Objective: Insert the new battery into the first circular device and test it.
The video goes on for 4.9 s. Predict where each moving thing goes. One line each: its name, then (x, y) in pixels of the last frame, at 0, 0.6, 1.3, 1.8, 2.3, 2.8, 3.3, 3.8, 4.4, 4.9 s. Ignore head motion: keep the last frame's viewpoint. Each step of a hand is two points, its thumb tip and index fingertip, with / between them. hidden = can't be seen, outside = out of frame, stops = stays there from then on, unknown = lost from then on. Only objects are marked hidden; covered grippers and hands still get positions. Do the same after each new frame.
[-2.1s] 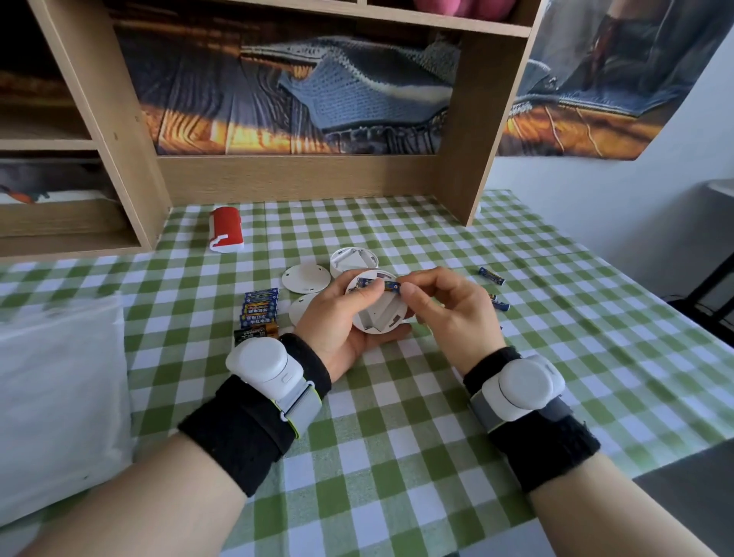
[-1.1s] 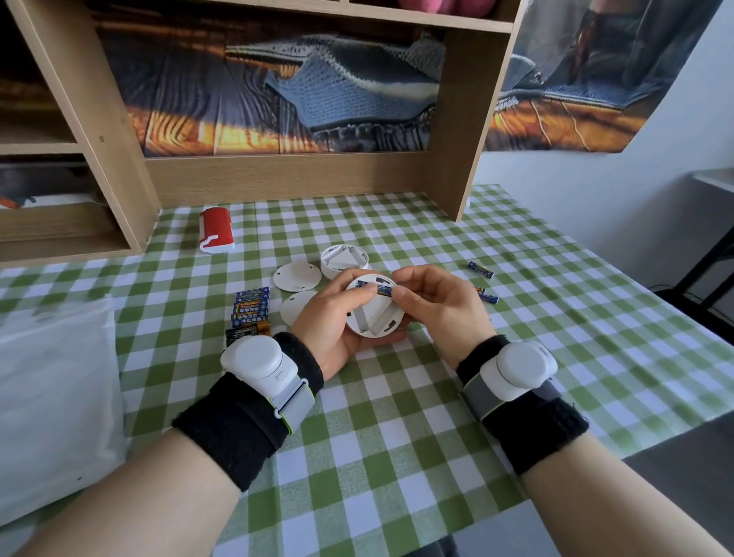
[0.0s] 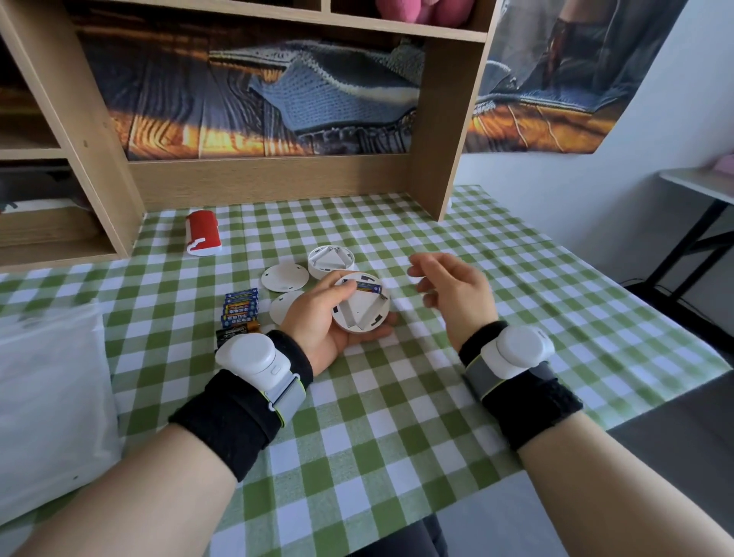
round white puck light: (361, 302) (359, 301) (358, 296) (349, 293) (356, 291) (357, 293) (361, 296) (356, 296) stops
blue AAA battery: (367, 286) (360, 284) (357, 279) stops
blue AAA battery: hidden (449, 303) (386, 283) (364, 296) (373, 290) (373, 293) (375, 301) (371, 300) stops
blue AAA battery: hidden hidden hidden hidden hidden hidden hidden hidden (425, 286) (394, 268)
left hand: (357, 284)/(373, 277) (345, 278)/(373, 283) (337, 274)/(369, 279) (355, 295)/(358, 270) (368, 301)/(367, 272) (369, 306)/(369, 273) (359, 301)/(370, 270) (350, 297)/(364, 269) (342, 276)/(368, 275) (343, 275)/(366, 273)
right hand: (424, 258)/(409, 261) (452, 303)/(446, 296) (390, 277)/(394, 270) (364, 301)/(368, 294) (360, 308)/(375, 266) (363, 304)/(369, 266) (372, 302)/(373, 274) (405, 273)/(400, 266) (437, 286)/(423, 282) (404, 274)/(388, 259)

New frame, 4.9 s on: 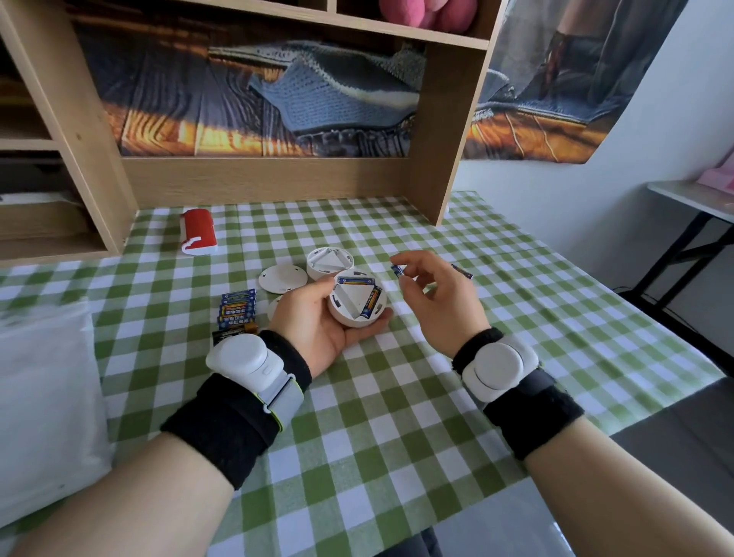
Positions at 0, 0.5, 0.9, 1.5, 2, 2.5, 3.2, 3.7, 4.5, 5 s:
round white puck light: (357, 297) (362, 294) (366, 293) (362, 301) (367, 305) (370, 300) (242, 283) (173, 297) (201, 273) (192, 273)
flat white round cover: (276, 308) (276, 308) (276, 308) (276, 308) (276, 308) (276, 308) (276, 308) (283, 307) (210, 247) (197, 266)
blue AAA battery: (357, 280) (358, 274) (367, 287) (380, 306) (383, 312) (386, 307) (260, 277) (197, 289) (221, 271) hidden
blue AAA battery: (370, 302) (373, 303) (371, 305) (362, 316) (362, 320) (366, 315) (240, 299) (173, 312) (200, 281) hidden
blue AAA battery: (398, 271) (371, 278) (359, 282) (356, 280) (363, 290) (365, 284) (230, 268) (160, 280) (193, 258) hidden
left hand: (346, 277)/(369, 275) (338, 267)/(368, 269) (342, 269)/(370, 278) (360, 280)/(373, 276) (359, 291)/(365, 282) (364, 294)/(369, 282) (230, 300)/(248, 267) (158, 313)/(181, 280) (192, 292)/(202, 249) (190, 278)/(197, 240)
right hand: (407, 277)/(392, 261) (373, 272)/(371, 259) (364, 273)/(365, 268) (369, 275)/(373, 276) (378, 282)/(386, 265) (386, 273)/(385, 267) (314, 270)/(308, 263) (275, 319)/(299, 287) (236, 250)/(219, 235) (212, 293)/(206, 262)

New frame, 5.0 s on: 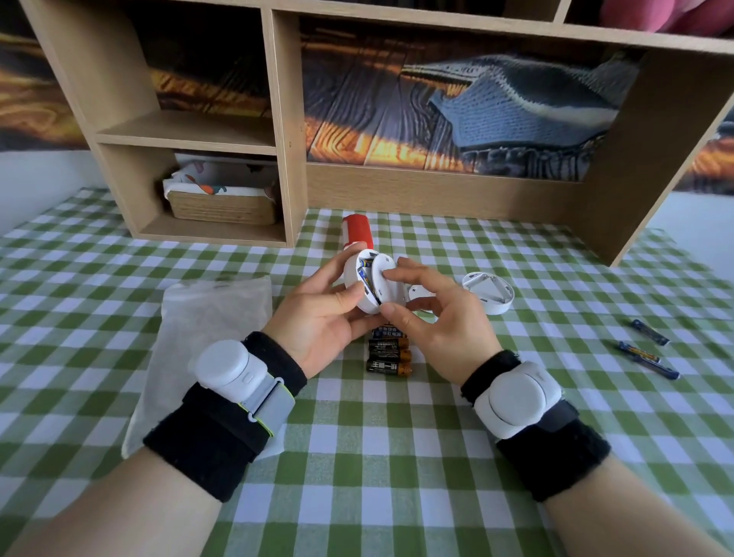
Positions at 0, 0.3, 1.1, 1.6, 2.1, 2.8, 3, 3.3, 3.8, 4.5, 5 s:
round white puck light: (366, 281) (371, 285) (379, 291) (378, 292) (381, 296) (388, 299) (390, 300) (391, 301) (391, 302) (387, 292) (403, 236)
left hand: (367, 287)/(373, 250) (363, 284)/(379, 252) (370, 284)/(385, 255) (372, 282)/(386, 256) (379, 295)/(388, 261) (376, 288)/(371, 264) (368, 290)/(368, 273) (369, 293)/(370, 279) (362, 297)/(372, 281) (364, 286)/(363, 274) (375, 234)/(381, 221)
right hand: (383, 305)/(383, 274) (391, 299)/(403, 261) (379, 313)/(391, 259) (382, 317)/(390, 260) (387, 311)/(392, 261) (411, 290)/(395, 282) (413, 285)/(399, 285) (409, 289)/(399, 284) (417, 287)/(404, 281) (378, 323)/(403, 255) (390, 247)/(411, 215)

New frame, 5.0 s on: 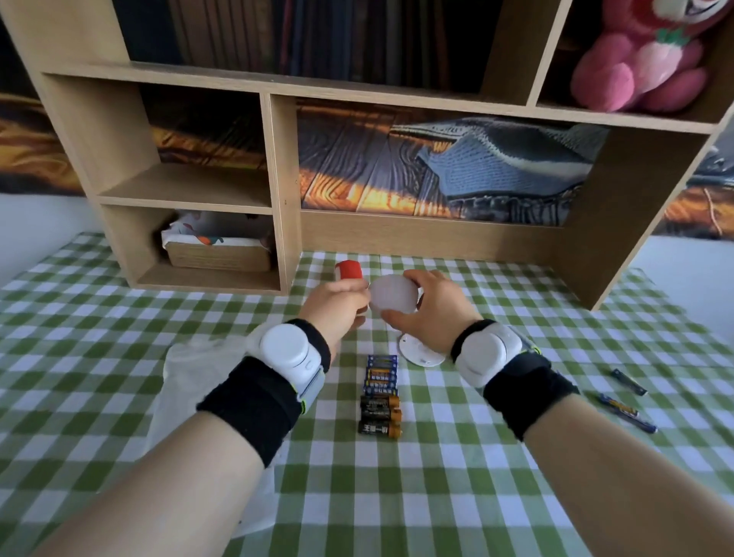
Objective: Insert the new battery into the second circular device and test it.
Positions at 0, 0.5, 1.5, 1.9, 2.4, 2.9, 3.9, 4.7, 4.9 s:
round white puck light: (393, 295) (379, 284) stops
round white puck light: hidden hidden (493, 349) (576, 390) (593, 417) (569, 408) (467, 418) (479, 435) (479, 437)
blue AAA battery: (640, 423) (640, 423) (640, 423) (640, 423) (640, 423) (613, 400) (479, 379) (466, 387) (467, 390)
left hand: (366, 293)/(373, 279) (356, 289)/(366, 275) (463, 332)/(464, 314) (516, 346)/(555, 366) (550, 374)/(563, 389) (524, 362)/(546, 381) (440, 372)/(468, 375) (469, 390)/(482, 387) (468, 393)/(487, 387)
right hand: (381, 307)/(401, 271) (372, 293)/(392, 283) (464, 355)/(486, 317) (533, 392)/(557, 334) (666, 420)/(651, 402) (642, 414)/(623, 395) (486, 389)/(484, 379) (485, 393)/(481, 384) (482, 389)/(479, 373)

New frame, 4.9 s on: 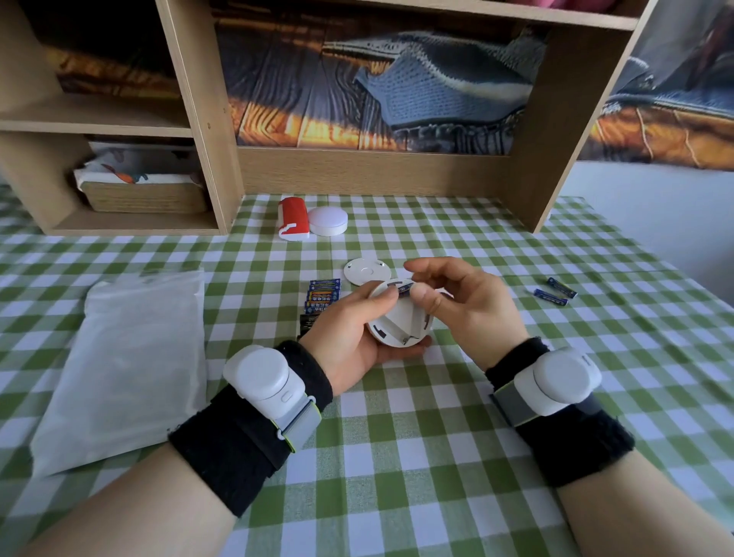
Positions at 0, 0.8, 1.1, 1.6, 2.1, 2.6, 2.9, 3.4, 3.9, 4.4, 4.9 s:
round white puck light: (399, 314) (400, 318) (400, 312) (397, 311) (394, 307) (386, 299) (379, 284) (375, 294) (371, 300) (375, 306) (391, 309)
blue AAA battery: (399, 289) (396, 298) (399, 292) (396, 292) (387, 290) (376, 282) (369, 269) (363, 279) (353, 284) (360, 289) (379, 288)
blue AAA battery: (550, 297) (550, 297) (550, 297) (518, 280) (482, 262) (426, 273) (407, 272) (388, 280) (381, 285) (383, 287) (406, 298)
left hand: (399, 290)/(419, 286) (403, 304)/(415, 289) (396, 295)/(416, 285) (387, 292)/(416, 296) (380, 283)/(412, 288) (372, 281)/(401, 280) (361, 273)/(385, 263) (378, 297)/(376, 264) (385, 286)/(378, 264) (390, 291)/(385, 272) (406, 296)/(411, 275)
right hand: (411, 284)/(408, 268) (412, 291)/(405, 286) (420, 281)/(409, 281) (552, 290)/(533, 278) (490, 262)/(473, 250) (441, 263)/(437, 252) (422, 271)/(426, 265) (400, 295)/(405, 291) (394, 298)/(393, 281) (396, 299)/(399, 281) (440, 274)/(433, 275)

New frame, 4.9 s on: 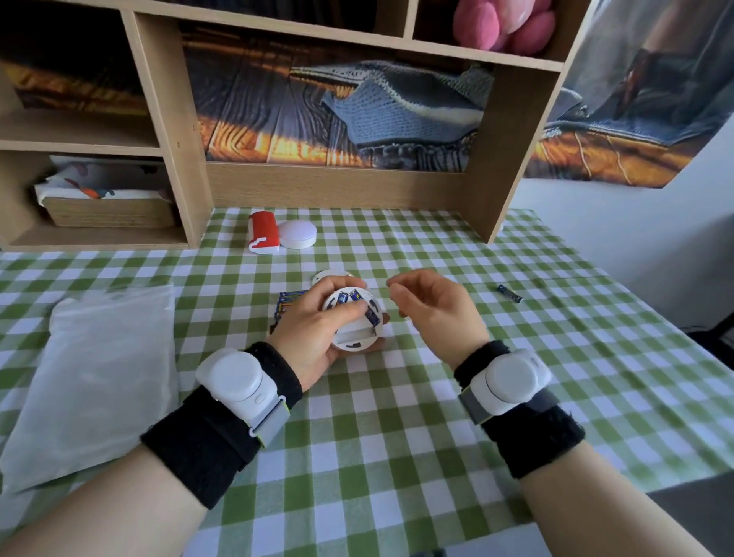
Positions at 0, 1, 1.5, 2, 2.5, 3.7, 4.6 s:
round white puck light: (352, 318) (435, 278) (326, 287) (291, 289) (289, 290) (304, 298) (255, 280)
blue AAA battery: (341, 300) (420, 274) (309, 285) (277, 296) (273, 301) (302, 316) (252, 287)
blue AAA battery: (365, 308) (455, 263) (333, 272) (279, 274) (271, 281) (285, 283) (227, 263)
blue AAA battery: (509, 293) (484, 275) (364, 266) (318, 292) (310, 293) (320, 292) (269, 274)
left hand: (366, 306)/(370, 287) (431, 272)/(439, 255) (312, 294)/(322, 264) (294, 294)/(289, 266) (305, 294)/(283, 264) (298, 309)/(309, 266) (231, 268)/(258, 259)
right hand: (396, 285)/(390, 286) (497, 275)/(479, 251) (377, 256)/(374, 250) (328, 298)/(333, 296) (307, 310)/(331, 309) (319, 305)/(317, 280) (326, 275)/(342, 251)

